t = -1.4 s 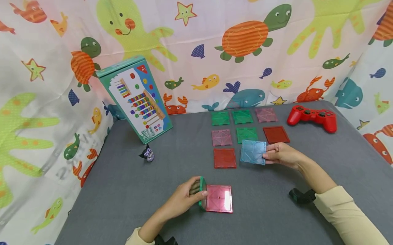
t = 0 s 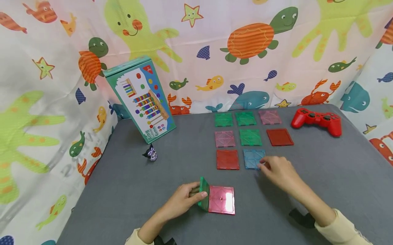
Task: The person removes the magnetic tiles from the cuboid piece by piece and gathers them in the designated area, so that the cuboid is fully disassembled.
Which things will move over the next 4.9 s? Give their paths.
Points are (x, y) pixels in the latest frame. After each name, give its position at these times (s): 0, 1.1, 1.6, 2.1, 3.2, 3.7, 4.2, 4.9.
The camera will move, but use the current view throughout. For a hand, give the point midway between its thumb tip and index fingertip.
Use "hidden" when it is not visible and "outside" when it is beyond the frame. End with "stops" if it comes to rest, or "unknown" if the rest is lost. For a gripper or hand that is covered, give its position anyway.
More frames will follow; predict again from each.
green square magnetic tile: (204, 194) (197, 184) (200, 167) (204, 167) (205, 169) (212, 174) (224, 185) (228, 189)
red square magnetic tile: (222, 199) (222, 183) (228, 167) (232, 166) (293, 157) (291, 159) stops
left hand: (208, 187) (194, 181) (192, 169) (196, 171) (196, 172) (203, 178) (216, 186) (219, 188)
right hand: (258, 166) (233, 179) (241, 166) (246, 166) (306, 159) (299, 163) (302, 170) (302, 171)

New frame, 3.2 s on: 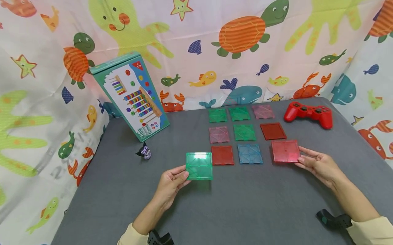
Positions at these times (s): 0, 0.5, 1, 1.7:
green square magnetic tile: (199, 166) (207, 171) (218, 181) (222, 185)
left hand: (190, 169) (198, 175) (211, 182) (214, 185)
right hand: (299, 153) (292, 157) (295, 163) (295, 164)

